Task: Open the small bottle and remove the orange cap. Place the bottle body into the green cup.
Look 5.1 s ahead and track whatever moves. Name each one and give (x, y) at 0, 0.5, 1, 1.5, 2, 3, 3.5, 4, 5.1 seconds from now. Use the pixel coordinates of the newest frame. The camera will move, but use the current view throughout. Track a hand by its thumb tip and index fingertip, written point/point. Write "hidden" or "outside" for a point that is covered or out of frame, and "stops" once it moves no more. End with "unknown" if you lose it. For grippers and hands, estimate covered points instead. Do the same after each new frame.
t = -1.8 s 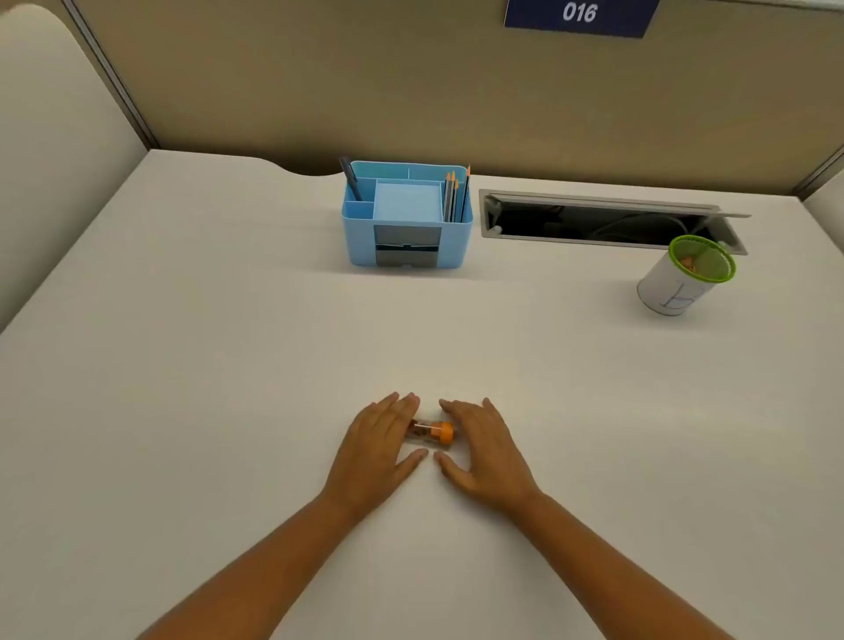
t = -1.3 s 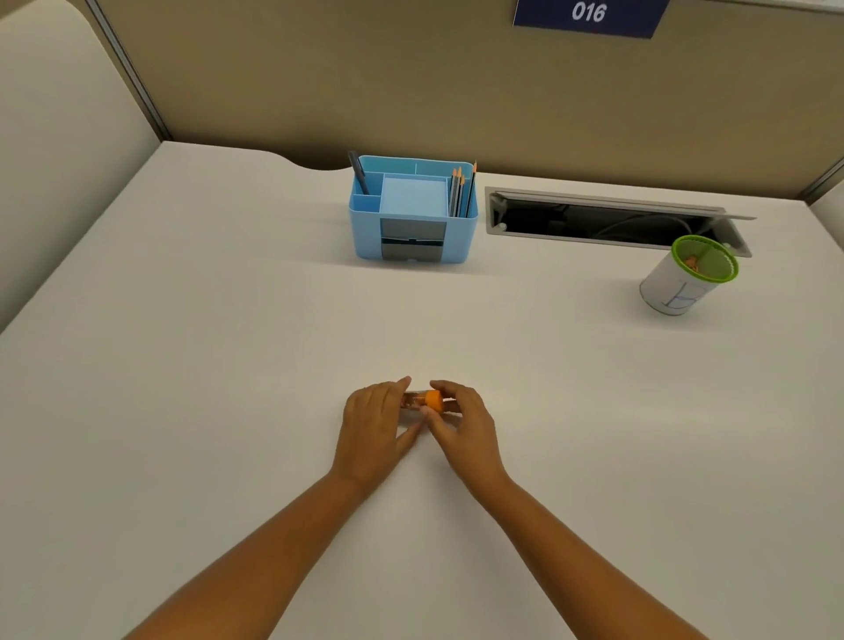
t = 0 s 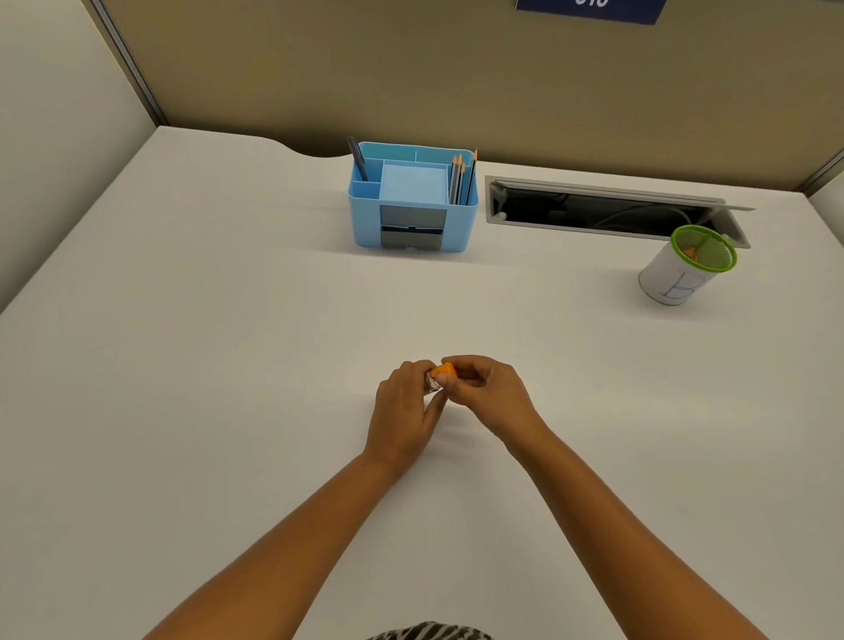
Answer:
small clear bottle body: (430, 383) (423, 371) (431, 368) (439, 357) (480, 343) (551, 290) (639, 253) (738, 220) (756, 244)
orange bottle cap: (444, 373) (467, 373) (458, 384) stops
left hand: (444, 386)/(436, 371) (430, 378)/(423, 359) (434, 376)/(431, 356) (445, 365)/(443, 339) (491, 347)/(485, 304) (459, 380)/(441, 338) (457, 391)/(441, 352) (455, 391)/(440, 354) (452, 385)/(439, 351)
right hand: (436, 374)/(440, 359) (454, 372)/(461, 362) (448, 389)/(457, 381) (453, 386)/(458, 367) (483, 350)/(459, 346) (557, 282)/(551, 282) (650, 236)/(642, 252) (778, 222)/(766, 232) (750, 244)/(785, 244)

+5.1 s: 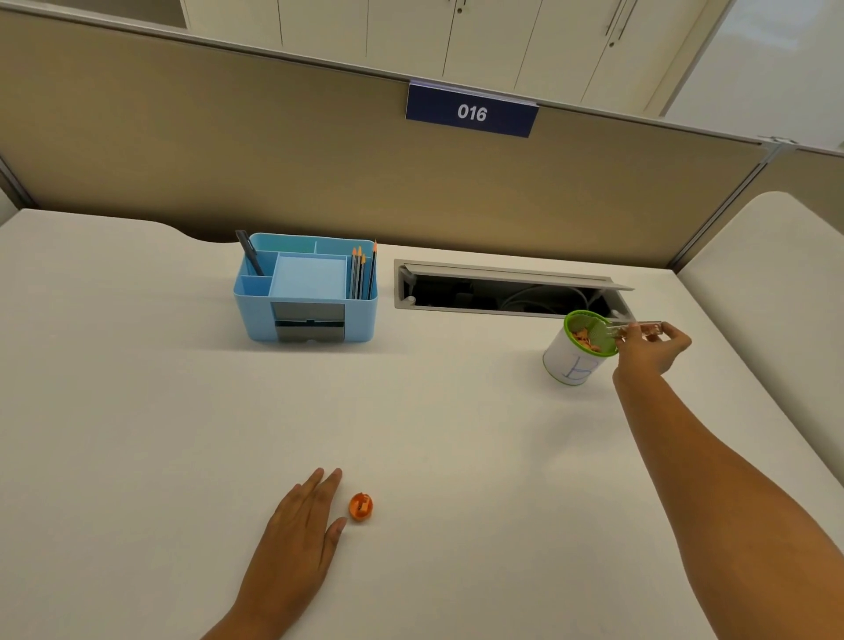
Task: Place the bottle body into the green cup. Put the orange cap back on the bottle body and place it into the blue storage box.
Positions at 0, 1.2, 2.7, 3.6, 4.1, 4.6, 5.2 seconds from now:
small clear bottle body: (636, 330) (629, 316) (627, 314) (591, 294) (417, 451) (394, 489) (383, 494)
orange bottle cap: (360, 505) (360, 505) (360, 505) (360, 505) (360, 505) (360, 505) (340, 489)
left hand: (340, 520)/(336, 465) (339, 518)/(334, 464) (334, 519)/(333, 463) (363, 537)/(342, 469) (370, 536)/(354, 478) (365, 528)/(358, 481) (346, 500)/(344, 475)
right hand: (631, 330)/(659, 329) (623, 320)/(663, 288) (619, 319)/(665, 284) (587, 296)/(614, 273) (415, 452)/(434, 419) (387, 490)/(410, 457) (374, 500)/(394, 467)

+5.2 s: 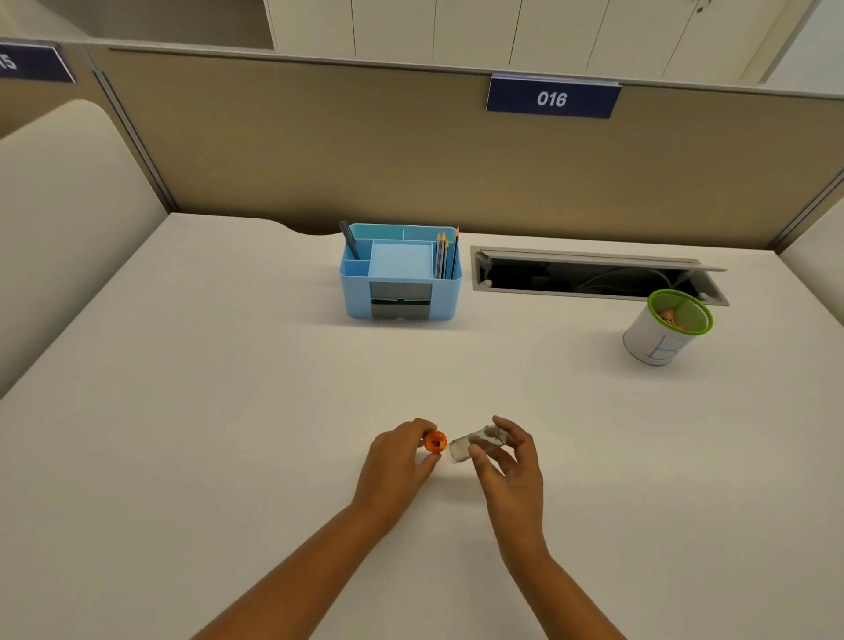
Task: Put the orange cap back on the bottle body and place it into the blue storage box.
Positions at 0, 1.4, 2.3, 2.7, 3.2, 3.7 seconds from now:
small clear bottle body: (477, 442) (466, 431) (428, 387) (425, 340) (417, 269) (408, 267)
orange bottle cap: (435, 441) (415, 431) (392, 386) (390, 333) (389, 266) (383, 264)
left hand: (440, 450)/(438, 429) (426, 429)/(429, 409) (395, 381)/(384, 384) (388, 331)/(385, 333) (396, 291)/(389, 265) (391, 290)/(384, 261)
right hand: (469, 448)/(488, 419) (459, 434)/(492, 412) (458, 394)/(461, 372) (435, 363)/(455, 331) (423, 294)/(444, 263) (411, 294)/(431, 260)

